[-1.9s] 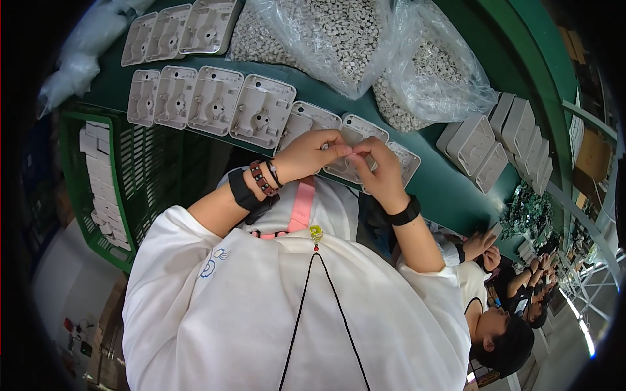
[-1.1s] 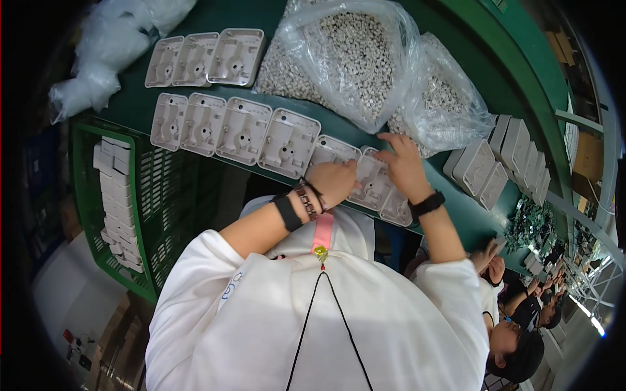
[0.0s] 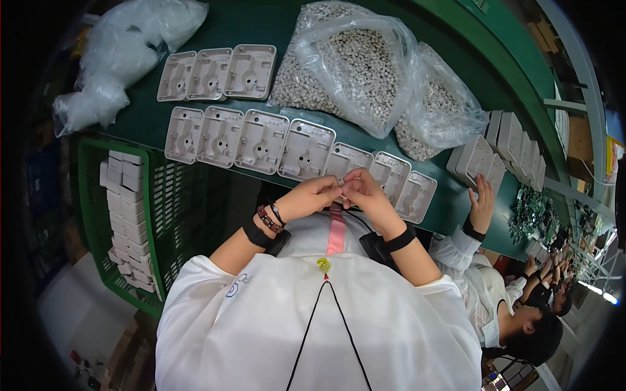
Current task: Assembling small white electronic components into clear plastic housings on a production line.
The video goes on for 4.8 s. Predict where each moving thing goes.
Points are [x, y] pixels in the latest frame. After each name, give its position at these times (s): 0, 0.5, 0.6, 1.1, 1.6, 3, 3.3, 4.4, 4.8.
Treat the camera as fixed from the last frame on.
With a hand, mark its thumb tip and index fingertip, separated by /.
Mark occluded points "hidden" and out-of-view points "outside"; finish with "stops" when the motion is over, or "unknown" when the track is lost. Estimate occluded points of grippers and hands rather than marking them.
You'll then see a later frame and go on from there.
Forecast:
handful of small white components: hidden hidden hidden hidden [304, 169] hidden hidden [264, 152] hidden
left hand: [340, 185]/[338, 194] [328, 169]/[321, 167] [328, 171]/[320, 165] [328, 174]/[319, 167] [320, 186]/[324, 156] [296, 157]/[294, 155] [290, 154]/[283, 145] [279, 170]/[281, 137] [254, 134]/[257, 141]
right hand: [344, 188]/[343, 181] [349, 162]/[347, 157] [353, 157]/[350, 152] [353, 154]/[348, 152] [316, 174]/[312, 160] [313, 144]/[314, 137] [313, 131]/[311, 128] [271, 153]/[268, 143] [263, 131]/[264, 124]

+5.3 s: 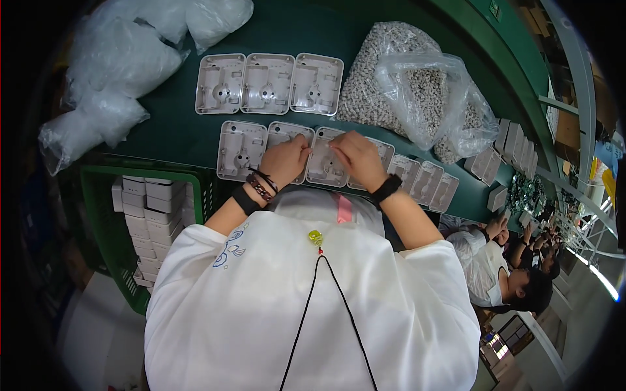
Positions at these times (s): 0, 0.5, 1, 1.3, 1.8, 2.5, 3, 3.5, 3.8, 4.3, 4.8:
handful of small white components: hidden hidden [319, 160] [338, 170] hidden hidden hidden hidden hidden hidden hidden
left hand: [312, 151]/[304, 150] [315, 157]/[305, 152] [331, 172]/[324, 144] [355, 185]/[350, 159] [326, 176]/[326, 188] [275, 155]/[263, 152] [275, 156]/[265, 148] [268, 141]/[268, 136] [242, 118]/[275, 135] [255, 132]/[262, 139] [234, 138]/[234, 140]
right hand: [334, 151]/[334, 146] [334, 140]/[329, 136] [330, 166]/[326, 158] [348, 169]/[351, 161] [329, 183]/[328, 173] [299, 136]/[297, 132] [290, 132]/[287, 130] [285, 137]/[280, 128] [259, 156]/[259, 142] [262, 134]/[265, 133] [245, 137]/[243, 133]

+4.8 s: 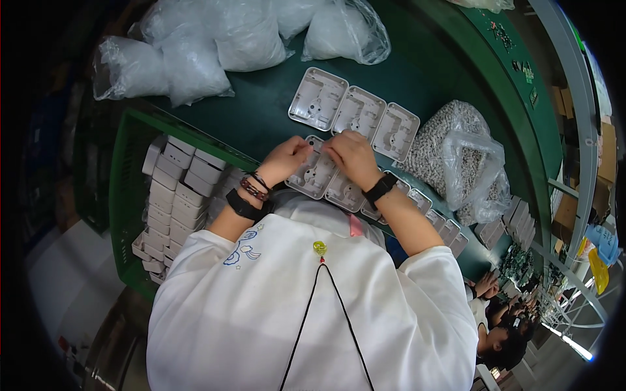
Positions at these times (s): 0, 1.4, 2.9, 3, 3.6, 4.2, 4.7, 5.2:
left hand: [312, 151]/[308, 153] [305, 127]/[307, 132] [395, 131]/[386, 130] [386, 129]/[377, 124] [372, 135]/[368, 124] [375, 138]/[368, 122] [353, 98]/[366, 116] [351, 119]/[346, 127]
right hand: [327, 156]/[327, 152] [330, 155]/[326, 139] [409, 136]/[412, 133] [416, 128]/[418, 126] [390, 121]/[387, 119] [398, 129]/[394, 125] [354, 137]/[355, 126] [352, 132]/[356, 125]

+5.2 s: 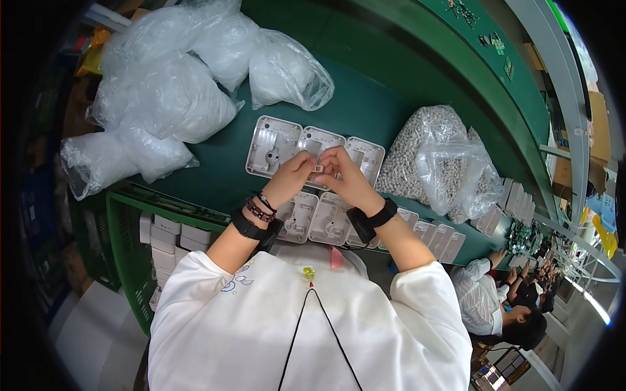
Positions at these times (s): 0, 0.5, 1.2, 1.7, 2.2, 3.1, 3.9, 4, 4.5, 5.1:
left hand: [315, 160]/[313, 168] [302, 160]/[292, 153] [299, 163]/[292, 154] [296, 162]/[289, 154] [297, 162]/[289, 153] [293, 159]/[285, 150] [316, 189]/[313, 176] [318, 192]/[315, 180] [323, 210]/[321, 199] [312, 227]/[309, 218]
right hand: [318, 175]/[320, 168] [326, 136]/[324, 134] [330, 143]/[318, 139] [326, 139]/[319, 135] [321, 137]/[321, 133] [440, 192]/[439, 184] [470, 176]/[470, 175] [472, 175]/[471, 173] [491, 181]/[490, 176] [319, 228]/[315, 215]

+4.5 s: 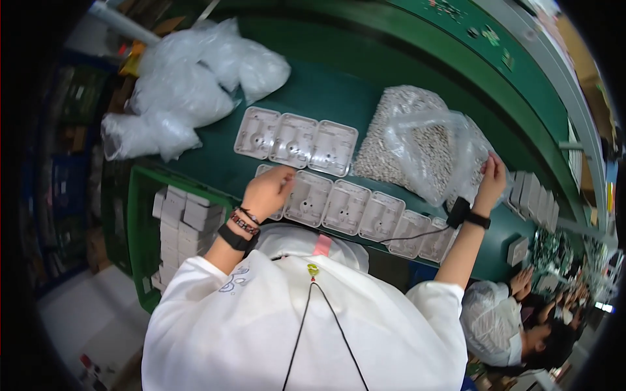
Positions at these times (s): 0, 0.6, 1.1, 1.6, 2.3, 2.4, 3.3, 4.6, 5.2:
white plastic housing: [269, 191] [269, 191] [269, 191] [269, 191] [269, 191] [269, 191] [258, 183] [296, 195] [297, 202]
white plastic housing: [308, 198] [308, 198] [308, 198] [308, 198] [308, 198] [308, 198] [294, 192] [329, 200] [330, 209]
white plastic housing: [345, 207] [345, 207] [345, 207] [345, 207] [345, 207] [345, 207] [329, 197] [358, 204] [355, 213]
white plastic housing: [380, 217] [380, 217] [380, 217] [380, 217] [380, 217] [380, 217] [369, 209] [396, 213] [393, 221]
white plastic housing: [409, 234] [409, 234] [409, 234] [409, 234] [409, 234] [409, 234] [407, 230] [458, 240] [502, 231]
white plastic housing: [436, 240] [436, 240] [436, 240] [436, 240] [436, 240] [436, 240] [437, 236] [480, 237] [519, 232]
white plastic housing: [455, 242] [455, 242] [455, 242] [455, 242] [455, 242] [455, 242] [460, 243] [498, 252] [531, 242]
left hand: [289, 181]/[288, 171] [274, 192]/[274, 186] [252, 148]/[242, 131] [259, 150]/[250, 125] [250, 168]/[244, 160] [256, 179]/[249, 172] [254, 163]/[233, 162] [290, 176]/[265, 177] [289, 186]/[266, 190]
right hand: [485, 158]/[485, 153] [273, 188]/[273, 178] [264, 127]/[262, 122] [265, 121]/[265, 121] [335, 193]/[331, 181] [359, 218]/[359, 205] [448, 240]/[459, 234] [457, 240]/[483, 225] [507, 233]/[524, 220]

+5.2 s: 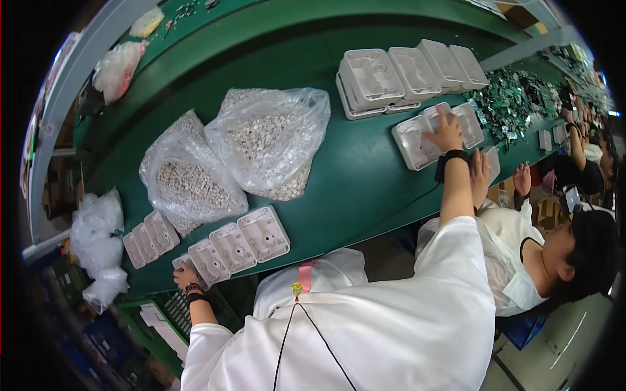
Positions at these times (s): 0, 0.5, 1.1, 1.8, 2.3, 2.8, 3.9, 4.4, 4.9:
white plastic housing: [189, 270] [195, 272] [226, 258] [249, 247] [248, 247] [249, 248] [286, 238] [284, 238] [271, 243]
white plastic housing: [209, 261] [218, 259] [259, 239] [289, 225] [287, 224] [289, 227] [335, 212] [332, 212] [320, 218]
white plastic housing: [234, 247] [246, 243] [283, 231] [314, 214] [325, 206] [352, 144] [338, 156] stops
white plastic housing: [264, 234] [275, 230] [323, 219] [355, 201] [365, 185] [390, 137] [377, 148] stops
white plastic housing: [134, 249] [134, 249] [134, 249] [134, 249] [134, 249] [134, 249] [133, 249] [146, 260] [183, 268]
white plastic housing: [146, 241] [146, 241] [146, 241] [146, 241] [146, 241] [146, 241] [147, 236] [162, 253] [207, 258]
white plastic housing: [161, 232] [161, 232] [161, 232] [161, 232] [161, 232] [161, 232] [170, 221] [189, 246] [238, 249]
left hand: [183, 261]/[176, 271] [190, 260]/[184, 270] [220, 246]/[213, 250] [236, 239]/[231, 239] [235, 239]/[229, 238] [236, 240]/[229, 239] [158, 229]/[136, 226] [176, 248]/[152, 238] [229, 252]/[198, 242]
right hand: [426, 138]/[438, 107] [368, 157]/[375, 146] [288, 236]/[296, 209] [306, 220]/[328, 191] [346, 195]/[350, 194] [372, 140]/[377, 137] [300, 237]/[302, 214] [305, 235]/[303, 214] [290, 240]/[292, 215]

